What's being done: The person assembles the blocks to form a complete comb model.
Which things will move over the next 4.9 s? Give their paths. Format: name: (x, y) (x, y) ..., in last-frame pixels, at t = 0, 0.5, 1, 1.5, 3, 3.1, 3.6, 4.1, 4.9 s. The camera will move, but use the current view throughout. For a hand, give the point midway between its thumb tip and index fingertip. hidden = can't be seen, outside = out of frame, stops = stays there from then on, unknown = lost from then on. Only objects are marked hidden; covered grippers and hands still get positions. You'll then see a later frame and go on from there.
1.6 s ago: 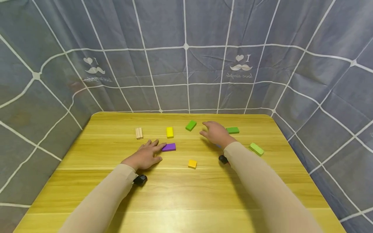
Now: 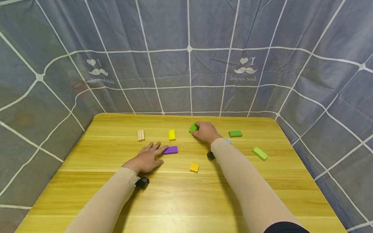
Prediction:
right hand: (191, 129) (193, 127) (193, 127) (196, 126) (233, 134) stops

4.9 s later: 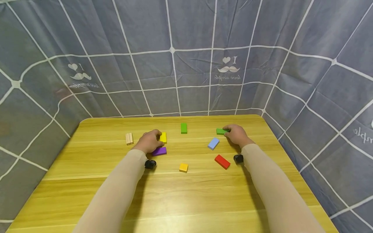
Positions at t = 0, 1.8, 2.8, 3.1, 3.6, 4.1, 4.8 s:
bright yellow block: (163, 137) (184, 138) stops
left hand: (161, 138) (182, 138) (181, 138) (173, 137) (156, 152) (157, 153) (163, 152)

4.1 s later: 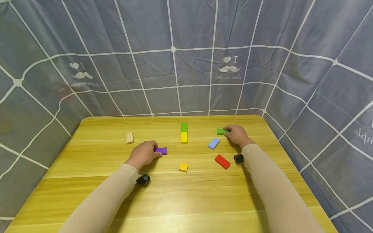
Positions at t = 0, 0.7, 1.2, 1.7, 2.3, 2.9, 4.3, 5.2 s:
purple block: (161, 151) (164, 150) (166, 151) (171, 151) (182, 151) (184, 148) stops
left hand: (157, 152) (162, 152) (164, 152) (171, 152) (180, 151) (183, 148) (183, 148) (182, 156)

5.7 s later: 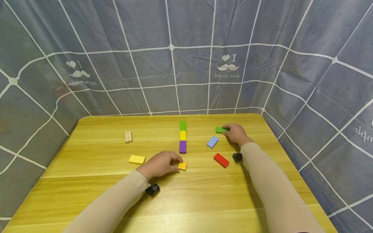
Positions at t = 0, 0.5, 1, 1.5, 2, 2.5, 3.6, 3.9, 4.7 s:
small orange square block: (182, 166) (182, 166) (182, 163) (182, 160) (182, 157) stops
left hand: (179, 167) (179, 166) (179, 164) (179, 161) (179, 159) stops

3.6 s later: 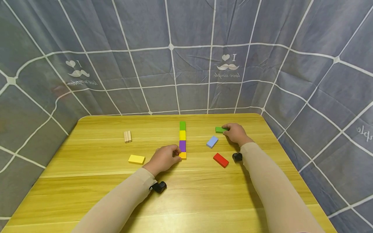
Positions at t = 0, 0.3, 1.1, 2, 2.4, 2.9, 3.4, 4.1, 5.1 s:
pale yellow block: (136, 159) (136, 159) (136, 159) (136, 159) (136, 159) (137, 159) (138, 159) (136, 160) (164, 166)
left hand: (179, 157) (179, 157) (180, 157) (180, 157) (175, 155) (152, 155) (139, 159) (136, 162) (164, 169)

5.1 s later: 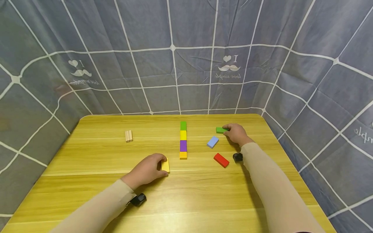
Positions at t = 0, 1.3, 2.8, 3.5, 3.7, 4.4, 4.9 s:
pale yellow block: (166, 166) (183, 168) stops
left hand: (165, 168) (183, 171) (181, 163) (137, 131) (131, 134) (127, 136) (126, 136)

